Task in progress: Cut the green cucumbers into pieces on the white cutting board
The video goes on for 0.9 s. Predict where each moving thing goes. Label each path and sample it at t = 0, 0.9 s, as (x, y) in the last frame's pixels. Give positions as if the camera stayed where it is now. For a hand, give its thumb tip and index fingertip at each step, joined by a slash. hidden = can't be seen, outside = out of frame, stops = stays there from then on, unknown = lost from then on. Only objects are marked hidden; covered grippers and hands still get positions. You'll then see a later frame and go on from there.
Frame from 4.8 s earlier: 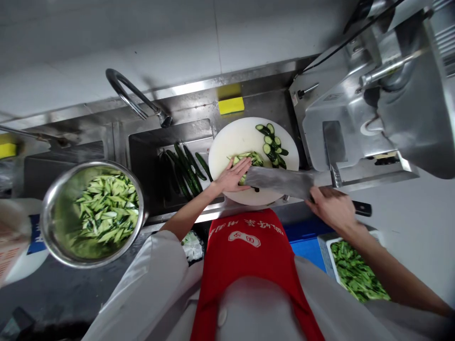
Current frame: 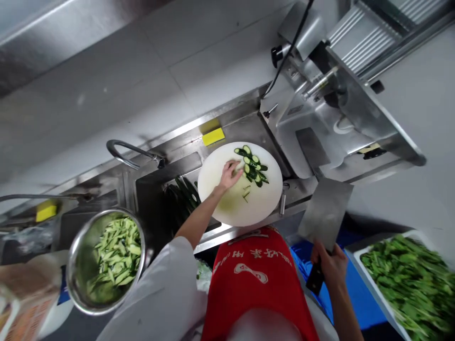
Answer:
small bunch of cucumber slivers: (242, 176) (241, 197)
left hand: (241, 170)/(240, 165) (229, 194)/(227, 184)

